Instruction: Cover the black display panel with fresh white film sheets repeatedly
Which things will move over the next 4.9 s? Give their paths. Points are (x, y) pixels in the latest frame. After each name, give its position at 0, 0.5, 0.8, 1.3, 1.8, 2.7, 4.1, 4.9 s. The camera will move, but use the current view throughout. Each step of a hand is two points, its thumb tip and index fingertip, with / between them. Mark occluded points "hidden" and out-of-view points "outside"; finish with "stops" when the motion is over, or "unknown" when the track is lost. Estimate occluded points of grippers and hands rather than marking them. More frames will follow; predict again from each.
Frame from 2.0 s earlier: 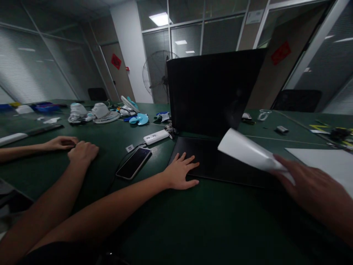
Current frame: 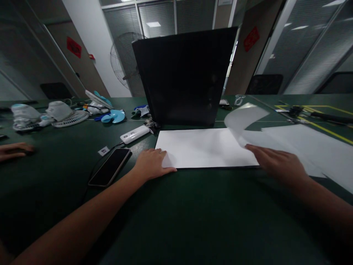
translucent white film sheet: (264, 141) (235, 151) (228, 151) (218, 151) (211, 150) (204, 148) (207, 151) hidden
translucent white film sheet: (323, 151) (323, 151) (323, 151) (323, 151) (323, 151) (323, 151) (303, 140) (221, 151)
left hand: (177, 170)/(167, 155) (167, 151)/(162, 145) (165, 153)/(159, 144) (163, 153)/(160, 145) (167, 152)/(163, 145) (160, 151)/(160, 147) (160, 152)/(160, 145) (163, 149)/(161, 144)
right hand: (259, 159)/(247, 149) (235, 174)/(222, 165) (261, 151)/(263, 144) (255, 152)/(255, 141) (258, 149)/(263, 145) (251, 153)/(251, 145) (297, 147)/(300, 146) (232, 172)/(221, 159)

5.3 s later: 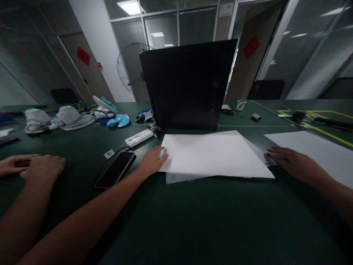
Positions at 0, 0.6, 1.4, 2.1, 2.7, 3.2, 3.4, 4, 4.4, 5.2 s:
translucent white film sheet: (322, 155) (322, 155) (322, 155) (322, 155) (322, 155) (322, 155) (322, 155) (322, 155) (322, 155) (311, 152)
left hand: (167, 155)/(164, 148) (167, 156)/(165, 149) (168, 152)/(165, 148) (167, 156)/(168, 151) (164, 158)/(165, 150) (166, 156)/(166, 148) (166, 156)/(168, 149) (173, 162)/(173, 150) (177, 172)/(179, 155) (176, 166)/(177, 154)
right hand: (273, 155)/(269, 150) (260, 158)/(266, 153) (263, 159)/(257, 151) (272, 157)/(266, 168) (278, 154)/(279, 154) (287, 155)/(299, 155) (287, 154)/(295, 152) (285, 151)/(300, 155) (285, 151)/(301, 153) (298, 146)/(305, 140)

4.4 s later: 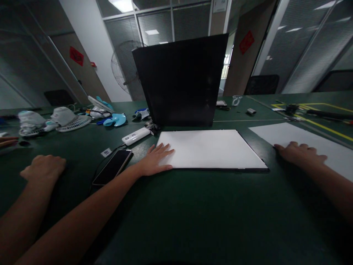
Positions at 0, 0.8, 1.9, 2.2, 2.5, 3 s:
translucent white film sheet: (308, 145) (291, 136) (217, 147) (213, 147) (209, 147) (202, 147)
left hand: (172, 166)/(174, 150) (172, 161)/(173, 150) (171, 157)/(169, 145) (171, 157)/(168, 144) (171, 158)/(170, 144) (172, 158)/(172, 148)
right hand: (277, 142)/(292, 144) (287, 136)/(295, 130) (258, 150)/(256, 145) (254, 148)/(254, 149) unknown

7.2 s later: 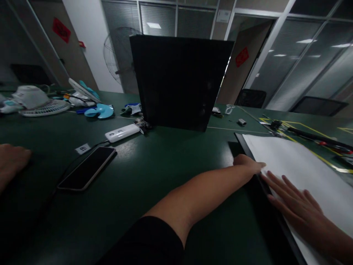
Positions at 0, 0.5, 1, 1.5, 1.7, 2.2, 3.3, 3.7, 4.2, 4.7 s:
black display panel: (292, 188) (289, 196) (286, 197) (217, 184) (201, 180) (192, 174) (193, 162) stops
translucent white film sheet: (306, 177) (331, 198) (351, 195) outside (337, 196) (337, 196) (304, 180) (246, 172) (193, 157) (187, 157)
left hand: (267, 168)/(250, 165) (261, 165)/(254, 171) (246, 168)/(247, 174) (186, 155)/(187, 160) (169, 159)/(171, 160) (179, 186)/(185, 201) (175, 179)/(179, 165) (176, 179)/(178, 151) (177, 186)/(177, 175) (167, 177)/(163, 177)
right hand: (274, 205)/(266, 181) (293, 212)/(283, 189) unknown

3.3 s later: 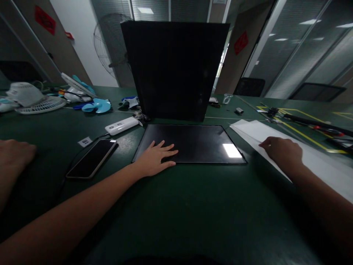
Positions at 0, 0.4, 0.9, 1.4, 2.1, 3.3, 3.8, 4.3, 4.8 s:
translucent white film sheet: hidden (297, 158) (297, 158) (297, 158) (297, 158) (297, 158) (293, 155) (280, 144) (222, 145)
translucent white film sheet: (290, 153) (236, 146) (190, 139) (185, 140) (186, 141) (190, 144) stops
left hand: (175, 163)/(179, 151) (176, 163)/(177, 137) (177, 168)/(177, 160) (168, 161)/(164, 162) (159, 148)/(152, 142) (160, 147)/(156, 140) (159, 149)/(155, 141) (159, 147)/(155, 140) (157, 143)/(154, 138)
right hand: (262, 142)/(265, 144) (222, 161)/(217, 158) (228, 150)/(224, 142) (232, 152)/(227, 144) (235, 146)/(237, 147) (255, 146)/(260, 142) (252, 145)/(253, 142) (261, 141)/(258, 137) (217, 165)/(210, 158)

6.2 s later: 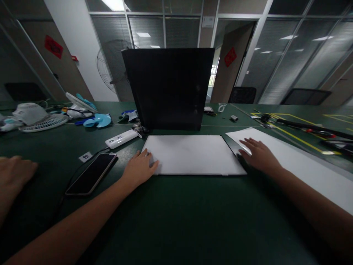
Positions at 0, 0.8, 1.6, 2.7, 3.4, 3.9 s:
translucent white film sheet: (292, 162) (283, 156) (208, 155) (194, 155) (188, 154) (188, 154)
right hand: (240, 152)/(240, 142) (254, 149)/(254, 149) (230, 156)/(229, 154) (233, 155)/(232, 155) (226, 162)/(219, 156) (249, 150)/(258, 144)

